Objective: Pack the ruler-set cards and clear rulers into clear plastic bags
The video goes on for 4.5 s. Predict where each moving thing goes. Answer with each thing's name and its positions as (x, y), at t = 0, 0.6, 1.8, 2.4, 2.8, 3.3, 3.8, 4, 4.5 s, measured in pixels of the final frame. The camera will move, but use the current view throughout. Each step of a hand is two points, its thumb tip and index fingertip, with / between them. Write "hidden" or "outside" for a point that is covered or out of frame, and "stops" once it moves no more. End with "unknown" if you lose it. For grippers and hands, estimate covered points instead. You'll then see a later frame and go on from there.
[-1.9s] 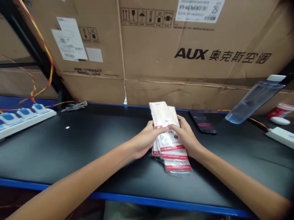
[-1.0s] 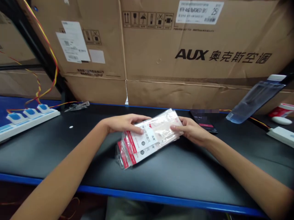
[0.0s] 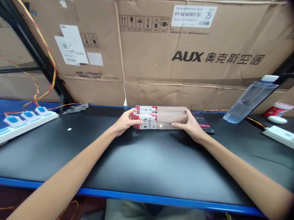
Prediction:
left hand: (145, 123)/(143, 112) (144, 121)/(141, 105) (147, 127)/(141, 119) (145, 121)/(140, 114) (143, 118)/(140, 113) (148, 121)/(147, 121) (153, 160)/(159, 135) (155, 162)/(160, 135) (153, 133)/(156, 129)
right hand: (172, 123)/(176, 110) (172, 124)/(174, 110) (171, 122)/(174, 114) (171, 119)/(176, 112) (173, 116)/(174, 114) (165, 133)/(164, 135) (169, 166)/(159, 137) (169, 167)/(159, 136) (159, 146)/(157, 144)

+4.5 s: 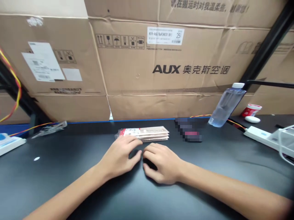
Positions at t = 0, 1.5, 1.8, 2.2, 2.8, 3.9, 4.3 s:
clear plastic snap bag: hidden (154, 158) (142, 191) (139, 180) (141, 155) (154, 191) (155, 191)
red and white ruler-set card: hidden (154, 158) (142, 191) (139, 180) (141, 155) (154, 190) (155, 191)
left hand: (139, 152)/(143, 147) (138, 172)/(140, 169) (147, 183)/(151, 177) (146, 171)/(149, 165) (143, 152)/(144, 144) (146, 186)/(150, 165) (149, 189)/(155, 169)
right hand: (147, 167)/(145, 164) (167, 153)/(165, 157) (163, 170)/(160, 172) (155, 173)/(149, 162) (150, 160)/(142, 152) (161, 172)/(154, 175) (166, 179)/(163, 181)

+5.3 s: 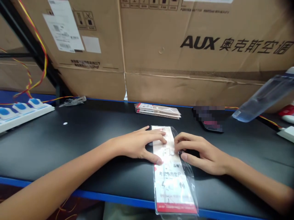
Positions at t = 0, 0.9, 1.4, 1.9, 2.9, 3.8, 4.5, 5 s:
clear plastic snap bag: (171, 168) (171, 165) (170, 163) (169, 162) (155, 158) (139, 168) (136, 145) (145, 146)
red and white ruler-set card: (169, 167) (169, 164) (168, 162) (167, 161) (152, 157) (138, 168) (136, 145) (144, 145)
clear stencil ruler: (171, 156) (171, 154) (171, 156) (171, 151) (164, 148) (185, 140) (193, 138) (193, 138)
left hand: (162, 166)/(168, 147) (163, 160)/(163, 132) (162, 159)/(164, 132) (161, 159)/(166, 132) (150, 157)/(152, 128) (134, 167)/(153, 136) (131, 141)/(143, 131) (146, 149)/(161, 140)
right hand: (182, 156)/(177, 156) (181, 156)/(173, 147) (182, 158)/(170, 144) (184, 157)/(172, 144) (183, 154)/(172, 143) (184, 135)/(185, 134) (191, 134)/(189, 134) (173, 162)/(161, 152)

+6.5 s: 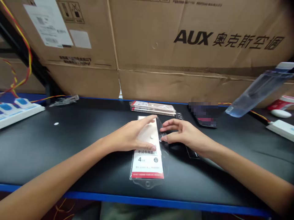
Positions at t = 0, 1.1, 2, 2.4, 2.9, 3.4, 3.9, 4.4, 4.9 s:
clear plastic snap bag: (149, 149) (154, 147) (155, 139) (153, 139) (106, 88) (116, 104) (123, 108) (114, 117) (108, 115)
red and white ruler-set card: (147, 147) (153, 145) (157, 136) (158, 136) (170, 117) (167, 122) (164, 129) (163, 132) (163, 135)
left hand: (156, 150)/(157, 117) (161, 144)/(160, 126) (155, 122)/(150, 123) (151, 120)/(146, 121) (106, 94)/(100, 94) (132, 106)/(132, 122) (123, 114)/(124, 109) (121, 118)/(115, 115) (115, 109)/(105, 112)
right hand: (164, 139)/(164, 127) (171, 128)/(165, 126) (169, 132)/(164, 124) (167, 140)/(163, 130) (176, 120)/(174, 115) (173, 125)/(170, 119) (170, 129)/(169, 126) (168, 131)/(167, 129) (168, 133)/(166, 131)

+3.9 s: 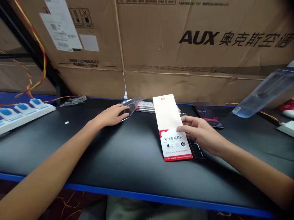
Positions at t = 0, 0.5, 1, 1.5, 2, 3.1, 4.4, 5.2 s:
clear plastic snap bag: (129, 108) (120, 116) (114, 114) (115, 115) (115, 116) (123, 113) stops
red and white ruler-set card: (171, 128) (170, 131) (170, 134) (172, 132) (175, 130) (179, 145) stops
clear plastic snap bag: hidden hidden hidden hidden hidden (197, 113) (175, 143) (171, 135)
red and white ruler-set card: hidden hidden hidden hidden hidden (197, 113) (175, 142) (170, 135)
clear stencil ruler: hidden hidden hidden hidden hidden (202, 106) (172, 126) (165, 121)
left hand: (129, 114)/(129, 109) (128, 117)/(121, 115) (121, 109)/(112, 112) (119, 111)/(108, 114) (119, 108)/(113, 112) (183, 126)/(189, 121) (173, 136)/(180, 135) (165, 134)/(173, 125)
right hand: (176, 128)/(175, 125) (175, 131)/(173, 128) (174, 132)/(173, 130) (176, 132)/(175, 130) (179, 131)/(177, 129) (189, 113)/(178, 112) (182, 131)/(186, 139) (183, 125)/(178, 118)

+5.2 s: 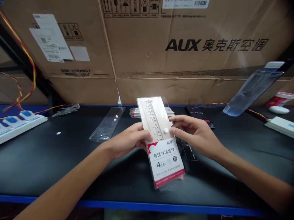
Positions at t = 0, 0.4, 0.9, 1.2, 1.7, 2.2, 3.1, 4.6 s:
clear plastic snap bag: (160, 141) (166, 139) (164, 136) (165, 140) (164, 141) (149, 130) (150, 131) (103, 117)
red and white ruler-set card: (160, 141) (165, 138) (164, 136) (165, 140) (166, 140) (149, 129) (150, 131) (166, 142)
clear stencil ruler: (154, 126) (158, 124) (159, 124) (161, 125) (166, 126) (187, 132) (186, 136) (188, 141)
left hand: (154, 140)/(162, 130) (157, 134)/(163, 127) (158, 136)/(164, 132) (160, 139)/(166, 136) (163, 140)/(167, 137) (146, 128)/(146, 126) (145, 130)/(146, 129) (104, 109)/(106, 106)
right hand: (171, 129)/(168, 123) (176, 125)/(173, 118) (171, 133)/(173, 129) (171, 135)/(172, 131) (168, 137)/(170, 137) (181, 126)/(186, 128) (184, 130)/(195, 136) (174, 136)/(183, 142)

